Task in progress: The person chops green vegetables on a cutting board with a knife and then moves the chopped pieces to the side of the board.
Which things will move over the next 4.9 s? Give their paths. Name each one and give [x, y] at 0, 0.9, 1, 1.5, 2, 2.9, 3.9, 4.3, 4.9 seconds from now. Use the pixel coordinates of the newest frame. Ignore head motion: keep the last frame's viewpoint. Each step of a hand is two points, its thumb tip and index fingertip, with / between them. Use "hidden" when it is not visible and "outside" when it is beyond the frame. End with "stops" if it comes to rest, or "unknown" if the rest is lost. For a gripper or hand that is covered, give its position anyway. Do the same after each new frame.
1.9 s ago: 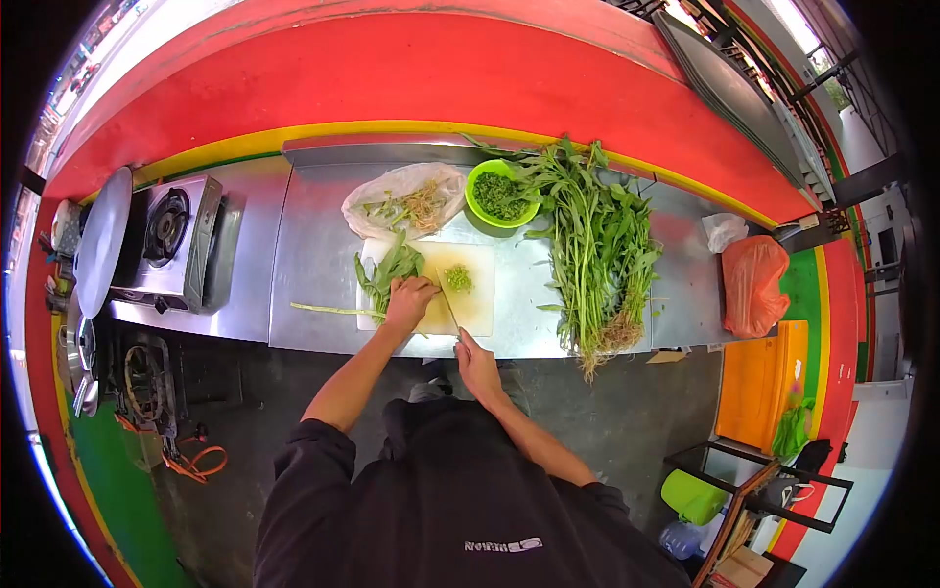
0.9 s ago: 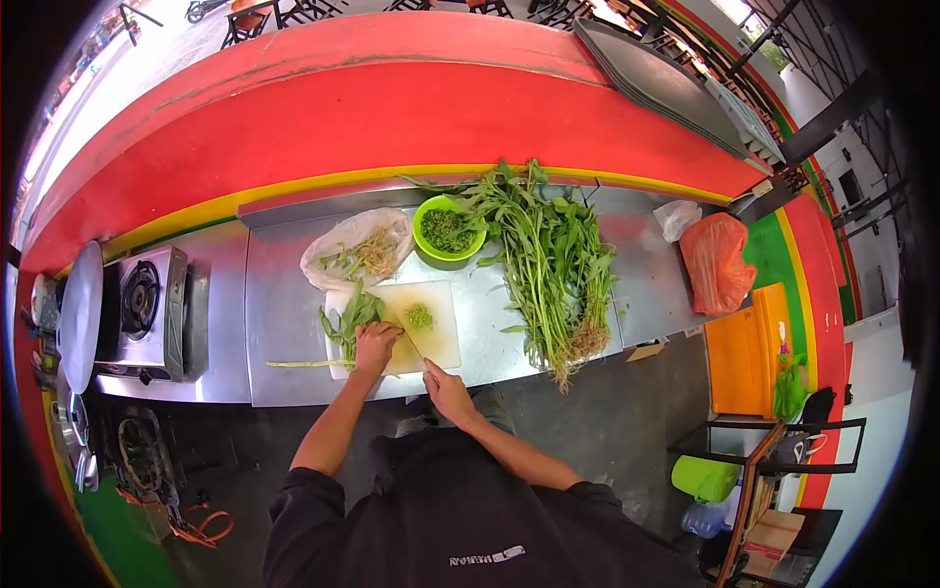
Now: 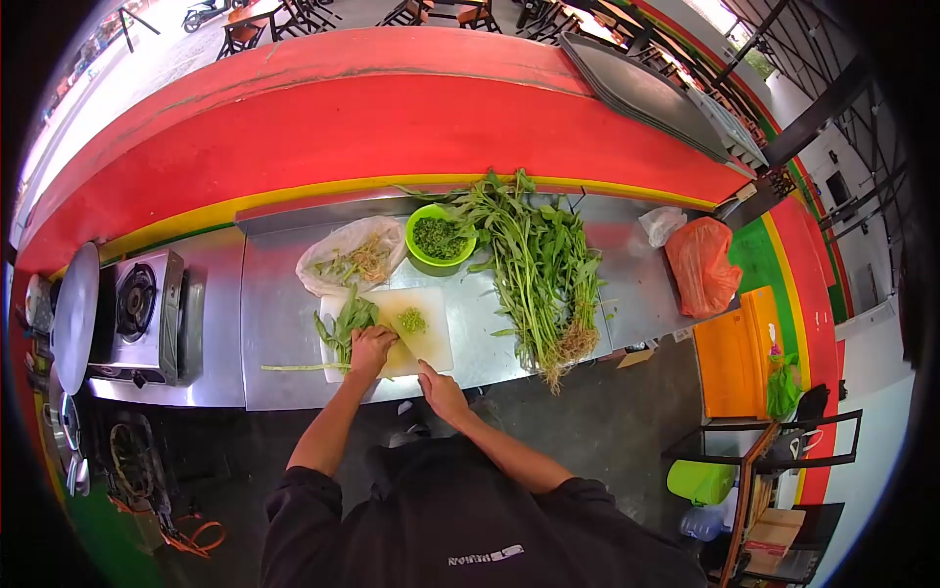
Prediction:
kitchen knife: [410, 353] [418, 357] [418, 358] [432, 357] [427, 362] [435, 363] [424, 365] [420, 362] [416, 360]
left hand: [393, 338]/[396, 334] [388, 341]/[403, 323] [388, 340]/[400, 320] [391, 345]/[419, 330] [394, 339]/[402, 321] [396, 347]/[411, 326] [391, 350]/[398, 340] stops
right hand: [419, 373]/[422, 360] [429, 379]/[434, 363] [431, 380]/[436, 365] [441, 380]/[448, 365] [445, 390]/[451, 376] [454, 392]/[456, 376] [443, 390]/[439, 376] [439, 386]/[436, 372] [431, 386]/[429, 367]

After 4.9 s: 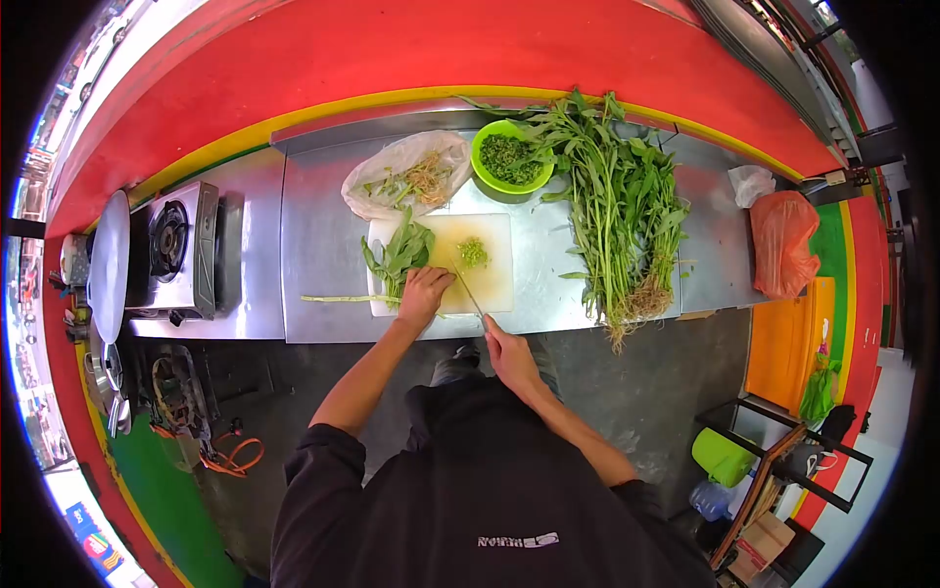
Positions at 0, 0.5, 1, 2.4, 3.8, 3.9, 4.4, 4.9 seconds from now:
right hand: [486, 333]/[486, 310] [478, 324]/[478, 301] [481, 330]/[482, 308] [476, 319]/[477, 300] [484, 326]/[485, 306] [481, 325]/[481, 304] [492, 323]/[492, 303] [504, 320]/[500, 304]

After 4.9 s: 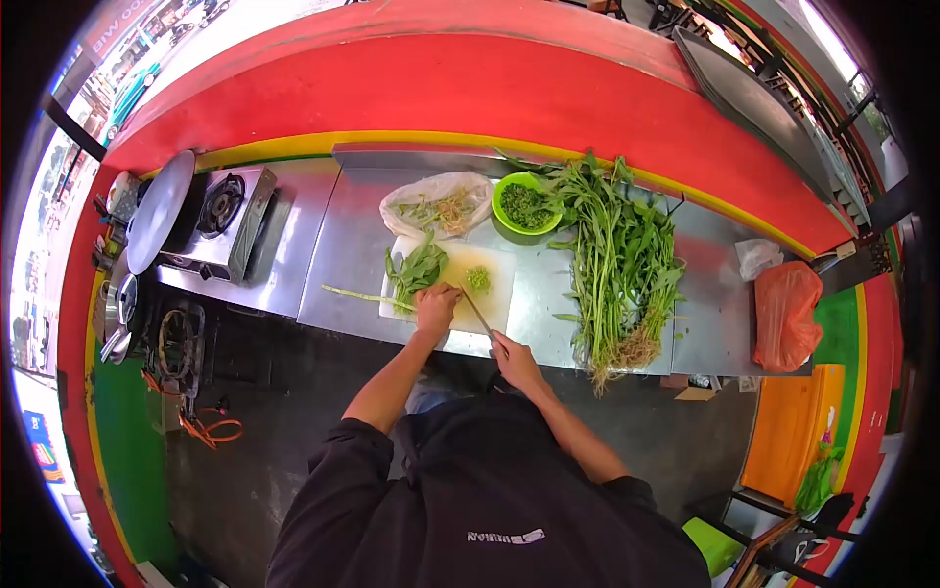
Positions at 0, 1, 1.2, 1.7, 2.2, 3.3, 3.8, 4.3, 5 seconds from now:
right hand: [493, 340]/[493, 328] [486, 348]/[488, 339] [484, 344]/[487, 332] [481, 338]/[483, 324] [477, 334]/[480, 322] stops

